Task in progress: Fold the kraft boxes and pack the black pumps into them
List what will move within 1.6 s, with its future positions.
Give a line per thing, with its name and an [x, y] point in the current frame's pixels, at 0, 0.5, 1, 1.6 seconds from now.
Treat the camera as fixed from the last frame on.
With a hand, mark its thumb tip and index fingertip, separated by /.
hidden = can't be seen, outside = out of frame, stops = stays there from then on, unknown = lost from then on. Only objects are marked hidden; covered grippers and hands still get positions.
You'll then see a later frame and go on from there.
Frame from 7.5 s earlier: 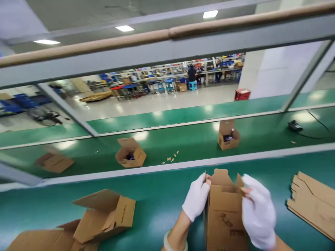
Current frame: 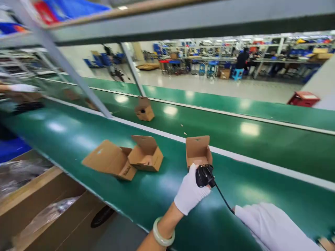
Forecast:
kraft cardboard box: [199, 155] [199, 155] [199, 155] [203, 148]
black pump with cord: [205, 176] [211, 187] [205, 168] [196, 153]
left hand: [212, 188]/[205, 173] [220, 199]/[211, 181] [212, 181]/[198, 162] [197, 162]/[194, 155]

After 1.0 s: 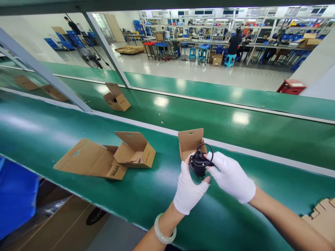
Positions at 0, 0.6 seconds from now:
kraft cardboard box: [191, 145] [196, 141]
black pump with cord: [199, 163] [190, 147]
left hand: [207, 175]/[192, 157] [191, 156]/[187, 148]
right hand: [210, 165]/[202, 157] [192, 151]/[192, 148]

